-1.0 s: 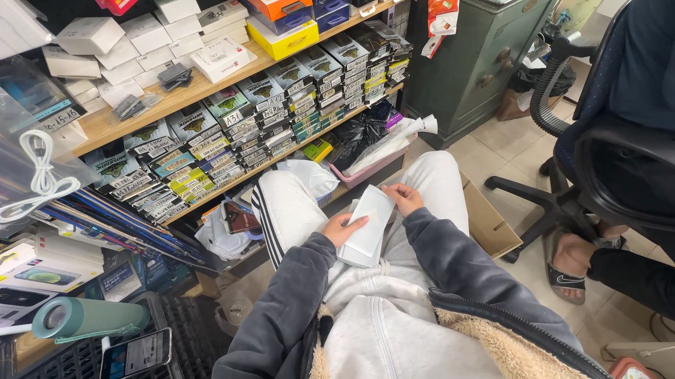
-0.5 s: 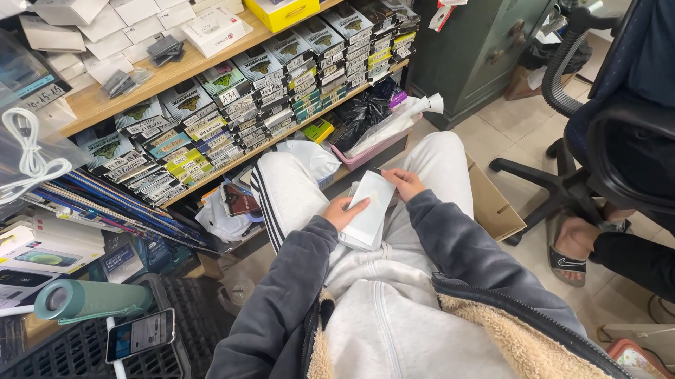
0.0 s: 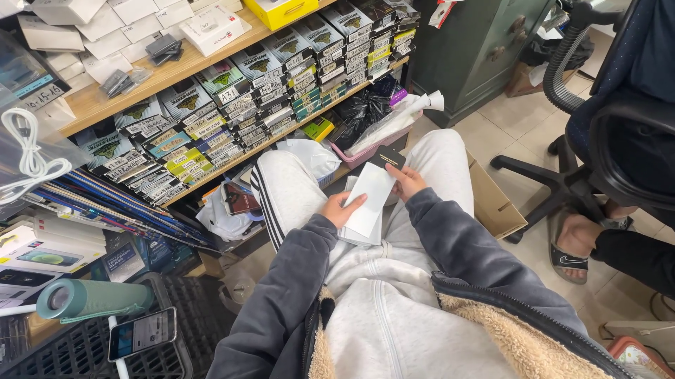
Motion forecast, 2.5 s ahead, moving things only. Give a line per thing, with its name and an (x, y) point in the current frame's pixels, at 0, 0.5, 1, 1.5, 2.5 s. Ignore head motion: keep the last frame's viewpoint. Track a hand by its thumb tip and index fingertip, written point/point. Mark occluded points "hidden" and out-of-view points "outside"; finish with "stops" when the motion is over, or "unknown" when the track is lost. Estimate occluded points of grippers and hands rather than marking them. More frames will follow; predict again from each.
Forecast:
white paper sleeve: (367, 201) (356, 190) stops
black screen protector with gold logo: (384, 165) (411, 151) (376, 172) (367, 166) (370, 168)
left hand: (368, 198)/(362, 199) (354, 186)/(348, 187) (358, 185)/(352, 185) (351, 181)/(346, 181) (349, 184)/(348, 184)
right hand: (386, 163)/(389, 169) (427, 144)/(418, 151) (387, 161)/(399, 151) (365, 187)/(353, 181) (386, 165)/(389, 145)

